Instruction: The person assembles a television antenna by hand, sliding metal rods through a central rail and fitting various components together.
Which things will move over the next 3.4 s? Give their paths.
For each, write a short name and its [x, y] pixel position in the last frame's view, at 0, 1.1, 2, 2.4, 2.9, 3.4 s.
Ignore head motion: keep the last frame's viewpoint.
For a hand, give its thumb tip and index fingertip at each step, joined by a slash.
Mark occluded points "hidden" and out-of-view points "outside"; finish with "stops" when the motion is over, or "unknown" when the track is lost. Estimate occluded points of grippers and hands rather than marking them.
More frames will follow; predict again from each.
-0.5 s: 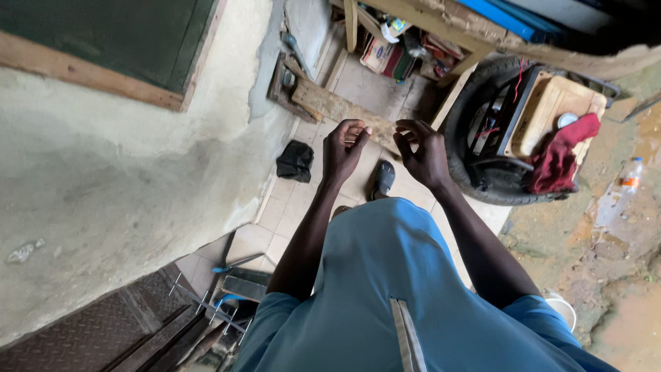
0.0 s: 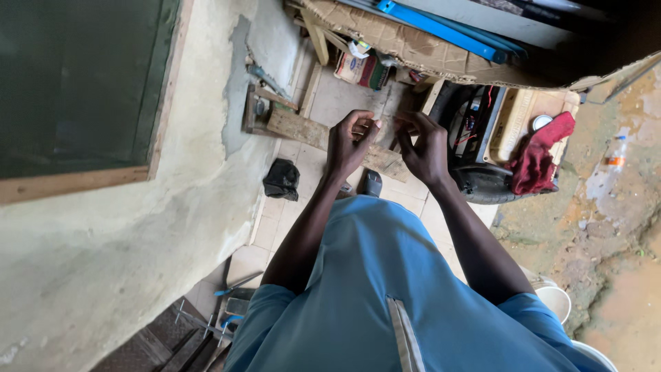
left hand: [380, 123]/[372, 115] outside outside outside outside outside
right hand: [401, 130]/[397, 114] outside outside outside outside outside

